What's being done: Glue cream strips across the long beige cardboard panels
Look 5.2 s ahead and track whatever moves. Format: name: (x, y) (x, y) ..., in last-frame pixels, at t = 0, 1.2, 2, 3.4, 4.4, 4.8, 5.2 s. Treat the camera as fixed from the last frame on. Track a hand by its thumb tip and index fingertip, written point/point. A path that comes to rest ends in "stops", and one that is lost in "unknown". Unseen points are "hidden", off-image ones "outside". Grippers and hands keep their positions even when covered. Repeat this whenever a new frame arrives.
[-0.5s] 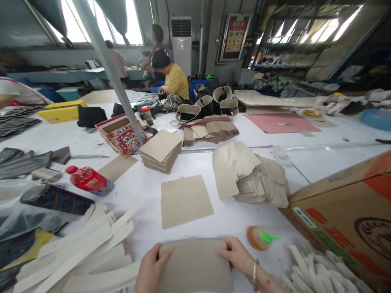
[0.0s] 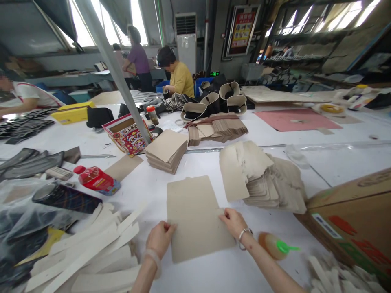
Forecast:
beige cardboard panel: (200, 232) (197, 224) (197, 224) hidden hidden hidden hidden
beige cardboard panel: hidden outside outside (203, 247) (204, 252) (204, 252) hidden
left hand: (173, 225)/(171, 232) outside outside (182, 285)/(178, 278) outside outside outside
right hand: (222, 216)/(227, 222) outside outside (238, 270)/(238, 268) outside (240, 281)/(246, 287) (241, 267)/(244, 275)

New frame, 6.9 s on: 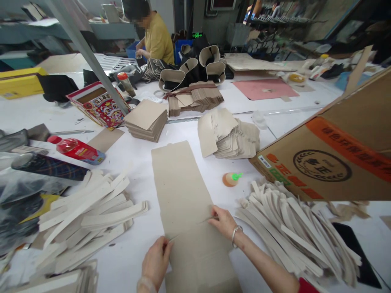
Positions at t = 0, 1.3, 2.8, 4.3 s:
beige cardboard panel: (198, 251) (194, 238) (195, 233) hidden
left hand: (170, 242)/(169, 249) (171, 260)/(168, 259) (176, 275)/(176, 286) (177, 287)/(172, 282)
right hand: (212, 220)/(213, 219) (221, 236)/(222, 235) (226, 239)/(229, 246) (230, 250)/(230, 247)

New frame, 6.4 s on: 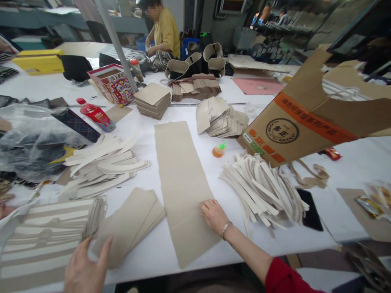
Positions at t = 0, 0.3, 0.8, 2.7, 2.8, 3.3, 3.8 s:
right hand: (204, 214)/(203, 213) (218, 220)/(213, 208) (218, 223)/(214, 209) (133, 228)/(139, 228) (140, 226)/(142, 223) (142, 226)/(144, 226) (145, 227)/(148, 226)

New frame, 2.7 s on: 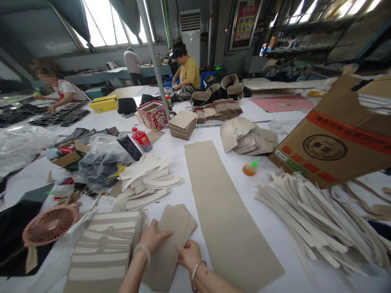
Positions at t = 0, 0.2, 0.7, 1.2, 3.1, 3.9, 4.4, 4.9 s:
bunch of beige cardboard panels: (169, 244) (167, 243) (167, 245) (170, 248) (170, 238) (167, 201) (166, 183) (166, 183)
left hand: (170, 231)/(161, 227) (169, 229)/(163, 223) (166, 230)/(162, 225) (166, 247)/(163, 233) (171, 230)/(167, 216) unknown
right hand: (175, 245)/(180, 246) (180, 244)/(181, 241) (183, 245)/(185, 245) (185, 246)/(187, 246) unknown

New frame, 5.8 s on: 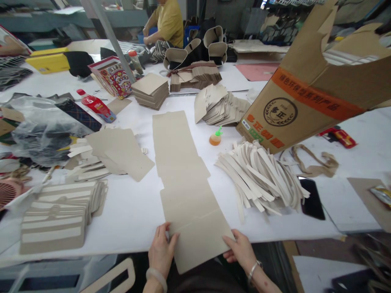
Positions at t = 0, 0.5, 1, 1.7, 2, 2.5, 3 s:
beige cardboard panel: (200, 238) (201, 237) (188, 200) (186, 201) (186, 203) (192, 218) (198, 229)
left hand: (175, 233)/(170, 226) (173, 232)/(167, 226) (159, 195)/(155, 189) (158, 186)/(157, 179) (157, 188)/(157, 179) (157, 203)/(154, 196) (162, 205)/(159, 199)
right hand: (223, 235)/(225, 236) (230, 224)/(236, 231) (210, 172)/(210, 171) (205, 175)/(204, 176) (206, 176)/(204, 175) (213, 185)/(211, 183) (212, 187)/(210, 186)

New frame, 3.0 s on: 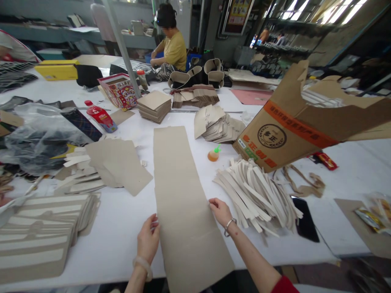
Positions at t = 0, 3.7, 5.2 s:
glue bottle with green nozzle: (213, 155) outside outside
beige cardboard panel: (195, 252) (209, 271) (209, 271)
left hand: (160, 223)/(156, 216) (206, 274)/(210, 264) (195, 268)/(203, 259)
right hand: (211, 205)/(208, 203) outside outside

